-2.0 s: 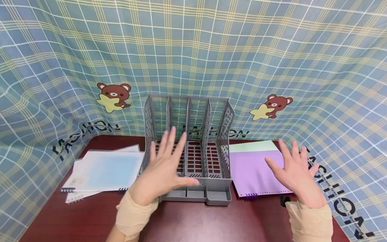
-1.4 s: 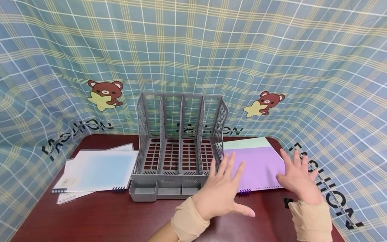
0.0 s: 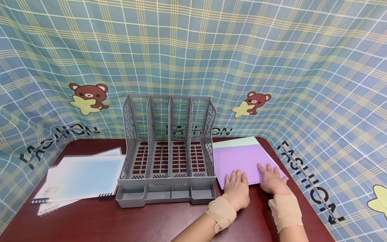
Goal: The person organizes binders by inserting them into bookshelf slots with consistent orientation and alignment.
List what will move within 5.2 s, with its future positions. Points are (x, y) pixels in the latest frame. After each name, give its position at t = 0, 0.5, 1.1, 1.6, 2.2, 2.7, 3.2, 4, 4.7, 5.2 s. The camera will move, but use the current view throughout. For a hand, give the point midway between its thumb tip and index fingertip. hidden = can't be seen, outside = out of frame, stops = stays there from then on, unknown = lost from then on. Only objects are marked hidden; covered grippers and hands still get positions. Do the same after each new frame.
purple ring binder: (246, 165) (245, 163) (243, 161) (242, 161) (243, 161) (244, 159) (250, 156) (252, 146) (261, 131) (265, 128)
left hand: (247, 186) (245, 183) (244, 184) (244, 183) (246, 179) (251, 172) (251, 161) (237, 150) (230, 143) (227, 141)
right hand: (263, 174) (264, 174) (260, 173) (255, 173) (258, 172) (262, 171) (268, 168) (273, 157) (276, 152) (282, 157)

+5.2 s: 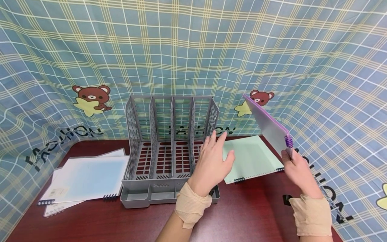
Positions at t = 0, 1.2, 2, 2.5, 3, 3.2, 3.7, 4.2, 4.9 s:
purple ring binder: (269, 127) (275, 122) (291, 111) (292, 109) (298, 102) (295, 104) (282, 104) (275, 105) (267, 107)
left hand: (231, 140) (222, 137) (219, 136) (218, 135) (214, 133) unknown
right hand: (286, 156) (285, 152) (283, 143) (278, 145) (274, 144) (271, 143) (261, 141) (257, 140) (248, 143)

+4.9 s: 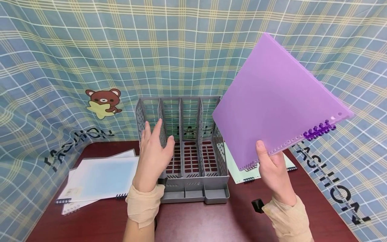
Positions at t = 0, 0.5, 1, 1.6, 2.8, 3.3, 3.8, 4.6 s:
purple ring binder: (275, 106) (271, 107) (266, 109) (262, 109) (249, 115) (237, 120) (230, 123) (225, 128)
left hand: (167, 127) (150, 129) (140, 134) (135, 145) (139, 156) stops
right hand: (257, 142) (253, 141) (249, 141) (247, 140) (236, 142) (227, 145) (223, 149) (219, 151)

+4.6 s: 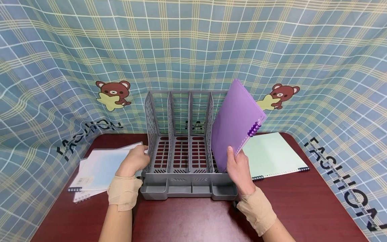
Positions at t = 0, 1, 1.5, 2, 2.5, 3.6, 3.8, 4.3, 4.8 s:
purple ring binder: (236, 125) (231, 128) (233, 130) (235, 131) stops
left hand: (146, 151) (146, 152) (147, 152) (147, 152) (147, 152) (154, 135) (185, 138) (276, 188) (280, 188)
right hand: (229, 148) (227, 150) (227, 152) (233, 150) (244, 140) (306, 136) (298, 142) (297, 158) (292, 166)

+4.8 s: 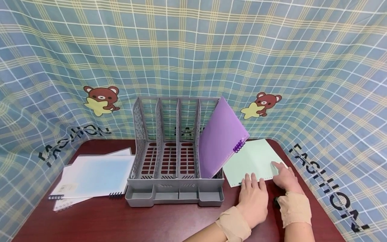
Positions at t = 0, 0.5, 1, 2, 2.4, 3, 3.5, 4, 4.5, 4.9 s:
mint green ring binder: (253, 161) (253, 161) (253, 161) (256, 162) (257, 162) (261, 163) (263, 161) (268, 158) (288, 148) (292, 139)
left hand: (265, 191) (256, 189) (252, 187) (252, 186) (255, 184) (253, 181) (254, 176) (262, 168) (279, 163) (276, 150)
right hand: (276, 170) (281, 173) (285, 175) (280, 174) (276, 173) (279, 172) (279, 169) (287, 163) (310, 153) (324, 151)

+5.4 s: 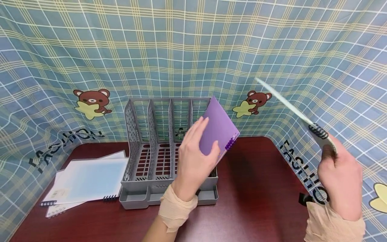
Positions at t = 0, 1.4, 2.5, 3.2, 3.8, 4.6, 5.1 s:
mint green ring binder: (294, 113) (314, 102) (252, 97) (223, 111) (210, 121) (204, 128) (205, 133)
left hand: (213, 130) (123, 142) (130, 161) stops
right hand: (327, 140) (317, 132) (228, 144) (213, 146) (204, 149) (200, 153) (200, 160)

